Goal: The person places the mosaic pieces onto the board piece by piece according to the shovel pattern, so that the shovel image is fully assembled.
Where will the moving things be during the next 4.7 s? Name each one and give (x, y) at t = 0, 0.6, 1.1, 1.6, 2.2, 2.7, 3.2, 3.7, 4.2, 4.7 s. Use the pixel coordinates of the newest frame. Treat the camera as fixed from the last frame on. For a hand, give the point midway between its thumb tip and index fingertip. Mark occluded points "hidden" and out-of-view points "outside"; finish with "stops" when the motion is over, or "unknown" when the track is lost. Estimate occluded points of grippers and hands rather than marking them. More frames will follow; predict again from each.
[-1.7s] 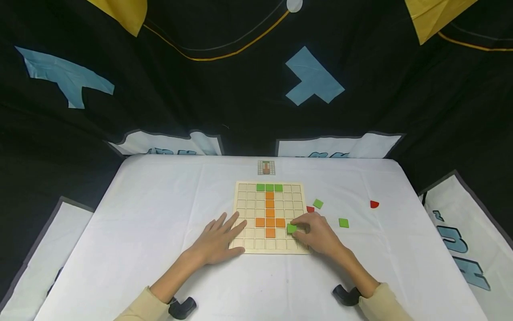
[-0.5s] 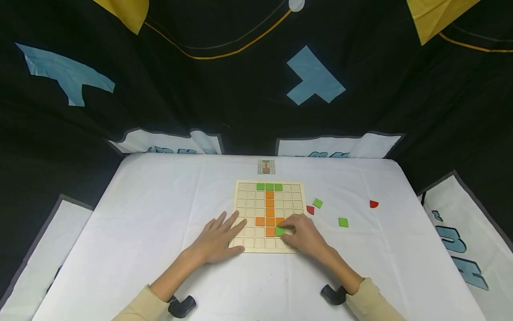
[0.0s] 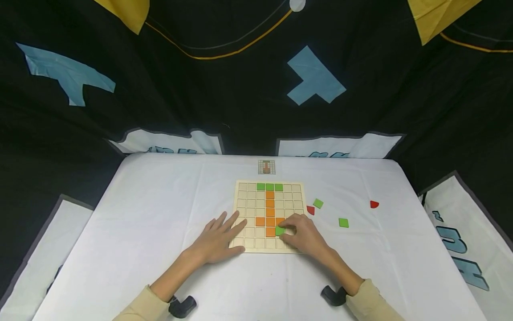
green square tile: (343, 223) (343, 223) (343, 223) (343, 223) (343, 223) (343, 223) (323, 219) (293, 220) (272, 226) (267, 230)
right hand: (273, 232) (274, 232) (275, 233) (291, 227) (341, 223) (339, 223) (319, 219) (289, 220) (267, 226) (261, 230)

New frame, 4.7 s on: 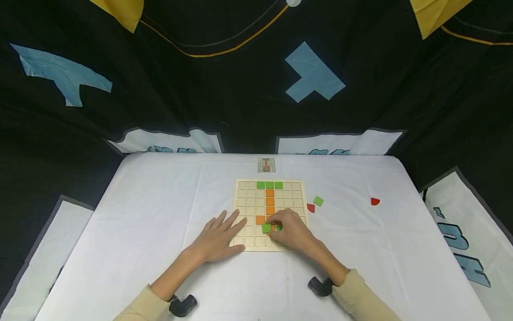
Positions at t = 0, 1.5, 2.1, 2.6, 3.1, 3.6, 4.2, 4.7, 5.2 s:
green square tile: (318, 201) (318, 201) (318, 201) (318, 201) (318, 200) (322, 200) (302, 212) (280, 231) (275, 241)
right hand: (261, 229) (254, 230) (271, 218) (311, 199) (314, 200) (317, 201) (296, 212) (276, 230) (270, 240)

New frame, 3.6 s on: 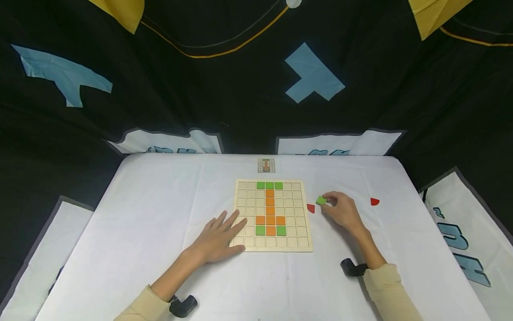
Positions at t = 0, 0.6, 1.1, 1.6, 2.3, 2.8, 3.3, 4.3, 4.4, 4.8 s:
green square tile: (321, 201) (302, 212) (280, 231) (275, 241) stops
right hand: (316, 201) (296, 212) (276, 230) (270, 240) (266, 241) (266, 242) (266, 241) (288, 218) (297, 211) (307, 207)

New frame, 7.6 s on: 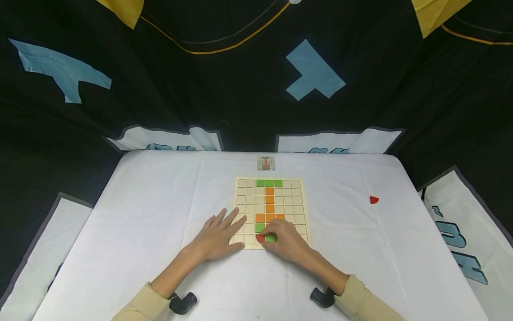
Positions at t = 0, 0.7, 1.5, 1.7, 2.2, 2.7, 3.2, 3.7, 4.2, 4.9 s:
red quarter-circle tile: (374, 200) (374, 200) (374, 200) (374, 200) (374, 200) (374, 200) (374, 199) (371, 200) (340, 205) (296, 226)
right hand: (255, 239) (255, 239) (255, 238) (263, 236) (319, 209) (364, 198) (367, 198) (363, 201) (332, 205) (288, 226)

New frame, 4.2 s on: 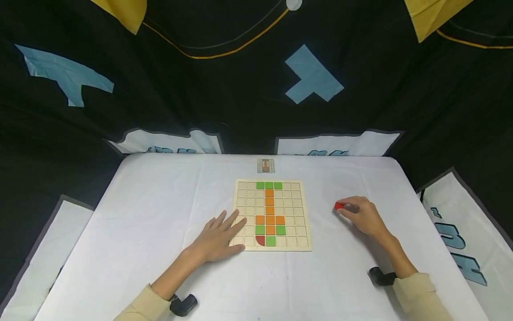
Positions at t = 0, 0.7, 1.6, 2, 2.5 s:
red quarter-circle tile: (339, 206) (295, 227) (282, 239) stops
right hand: (331, 207) (288, 227) (276, 237) stops

